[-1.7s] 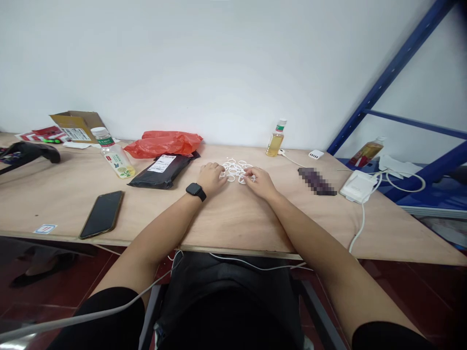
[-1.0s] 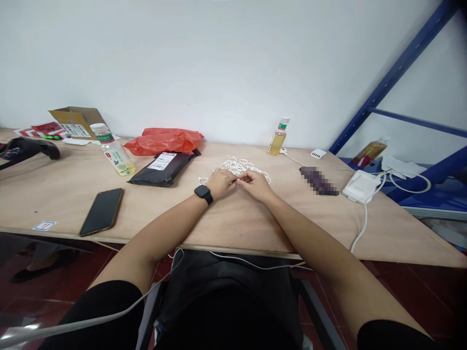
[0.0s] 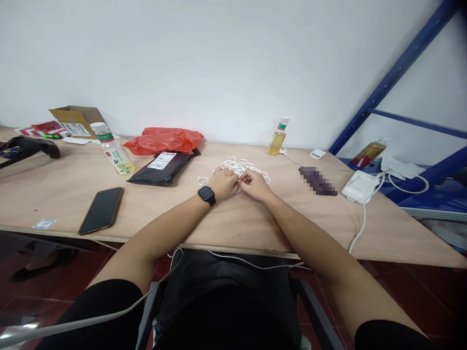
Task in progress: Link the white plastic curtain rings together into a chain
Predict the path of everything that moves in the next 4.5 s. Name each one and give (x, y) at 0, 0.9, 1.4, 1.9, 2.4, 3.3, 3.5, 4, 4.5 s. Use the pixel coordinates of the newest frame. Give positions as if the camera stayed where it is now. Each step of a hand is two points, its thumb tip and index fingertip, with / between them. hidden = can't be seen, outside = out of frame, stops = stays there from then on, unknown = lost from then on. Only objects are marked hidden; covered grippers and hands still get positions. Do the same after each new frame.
white plastic curtain ring: (238, 186) (232, 183) (218, 193) stops
white plastic curtain ring: hidden hidden hidden hidden (239, 178) (239, 183) (240, 183) (230, 193) (230, 193)
left hand: (238, 183)/(235, 182) (230, 179)/(233, 180) (223, 174)/(216, 172) (219, 176)/(217, 178) (240, 184)/(241, 181) (241, 183)/(238, 184) (242, 183)/(240, 184) (236, 181)/(232, 183) (226, 179)/(228, 180)
right hand: (240, 183)/(241, 181) (246, 180)/(240, 172) (243, 179)/(239, 176) (242, 180)/(239, 178) (241, 176)/(238, 170) (244, 183)/(241, 182) (246, 180)/(242, 180) (248, 176)/(244, 173) (244, 178)/(240, 176)

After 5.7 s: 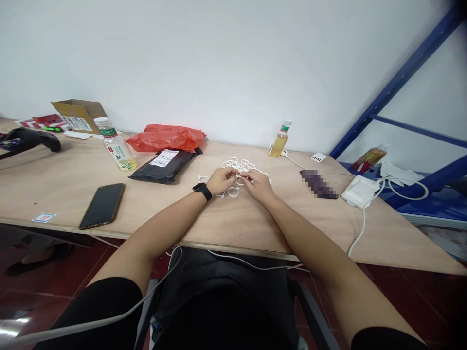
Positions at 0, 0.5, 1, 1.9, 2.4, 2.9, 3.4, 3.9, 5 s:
white plastic curtain ring: (239, 177) (237, 179) (236, 177) (232, 189) stops
left hand: (236, 177)/(239, 175) (235, 179)/(239, 178) (230, 172)/(235, 170) (233, 178)/(230, 175) (238, 176)/(240, 176) (239, 178)/(240, 178) (239, 177)/(239, 178) (233, 183)/(224, 184) (240, 182)/(240, 183)

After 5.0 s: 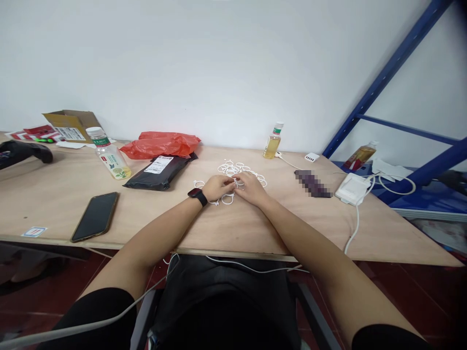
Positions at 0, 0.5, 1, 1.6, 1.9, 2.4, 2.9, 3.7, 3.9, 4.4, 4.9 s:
white plastic curtain ring: hidden hidden hidden hidden hidden hidden (235, 187) (232, 181) (231, 181) (254, 188) (251, 188)
left hand: (235, 184)/(235, 186) (234, 178)/(234, 177) (233, 180)/(235, 179) (229, 181)/(229, 181) (224, 175)/(227, 174) (221, 182)/(219, 187) (231, 183)/(229, 186) (227, 180)/(232, 181) (226, 180)/(231, 182) (223, 178)/(228, 179) (227, 184)/(232, 180)
right hand: (234, 187)/(231, 179) (237, 179)/(231, 175) (236, 180)/(233, 172) (234, 183)/(227, 174) (235, 179)/(232, 170) (236, 185)/(238, 187) (237, 186)/(239, 188) (237, 181)/(236, 185) (235, 184)/(233, 187) (253, 178)/(252, 180) (252, 187)/(247, 187)

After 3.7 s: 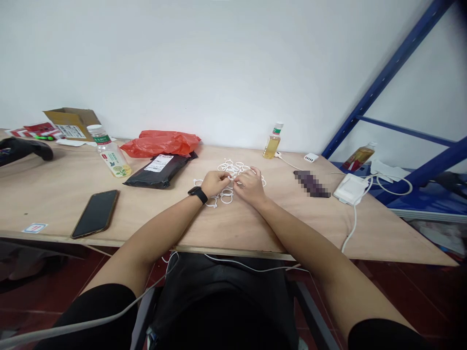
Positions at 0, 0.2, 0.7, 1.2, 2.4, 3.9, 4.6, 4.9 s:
white plastic curtain ring: (232, 180) (231, 180) (254, 187) (251, 188) (233, 183) (234, 181) (237, 185) (235, 182)
left hand: (227, 179)/(232, 180) (226, 179)/(231, 181) (223, 177)/(228, 178) (226, 183)/(232, 179) (229, 181)/(234, 182) (233, 180)/(236, 179) (234, 186)/(237, 187) (231, 182)/(238, 179)
right hand: (236, 180)/(235, 184) (234, 183)/(232, 186) (253, 178)/(251, 180) (251, 186)/(247, 187) (233, 186)/(230, 186) (236, 183)/(233, 179) (240, 185)/(239, 185) (239, 183)/(236, 178)

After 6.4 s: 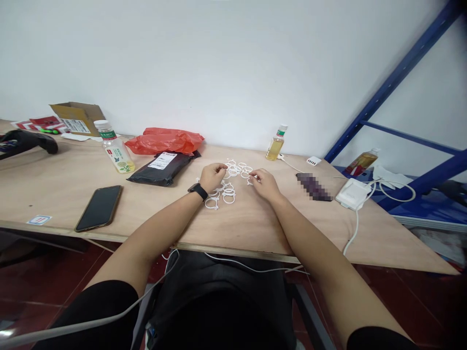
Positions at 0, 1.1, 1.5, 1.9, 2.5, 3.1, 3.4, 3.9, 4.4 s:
white plastic curtain ring: (250, 180) (241, 181) (237, 184) (239, 183) (235, 181) (235, 190) (235, 190) hidden hidden
white plastic curtain ring: hidden hidden hidden hidden hidden (258, 178) (250, 173) (235, 179) (234, 181)
left hand: (222, 170)/(227, 168) (231, 179)/(232, 180) (232, 180)/(233, 180) (238, 187)/(241, 174) (231, 181)/(236, 178) (231, 179)/(232, 181) (233, 179)/(235, 174) (232, 179)/(239, 178) (231, 180)/(236, 182)
right hand: (251, 177)/(247, 175) (245, 183)/(240, 181) (243, 186)/(236, 185) (244, 184)/(240, 187) (238, 182)/(238, 176) (256, 180)/(260, 178) (252, 175)/(252, 174) (239, 180)/(235, 180) (236, 182)/(232, 180)

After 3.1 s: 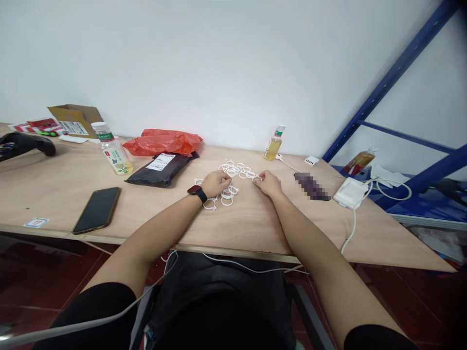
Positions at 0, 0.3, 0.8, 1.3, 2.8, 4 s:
white plastic curtain ring: (257, 178) (248, 173) (234, 179) (233, 181) (233, 176) hidden
left hand: (230, 179)/(230, 181) (231, 179)/(234, 174) (231, 180)/(237, 178) (229, 180)/(234, 182) (232, 175)/(235, 170) (221, 175)/(226, 174)
right hand: (255, 180)/(259, 178) (251, 176)/(250, 175) (237, 181)/(233, 180) (234, 183)/(230, 181) (233, 183)/(231, 180) (250, 182)/(248, 181)

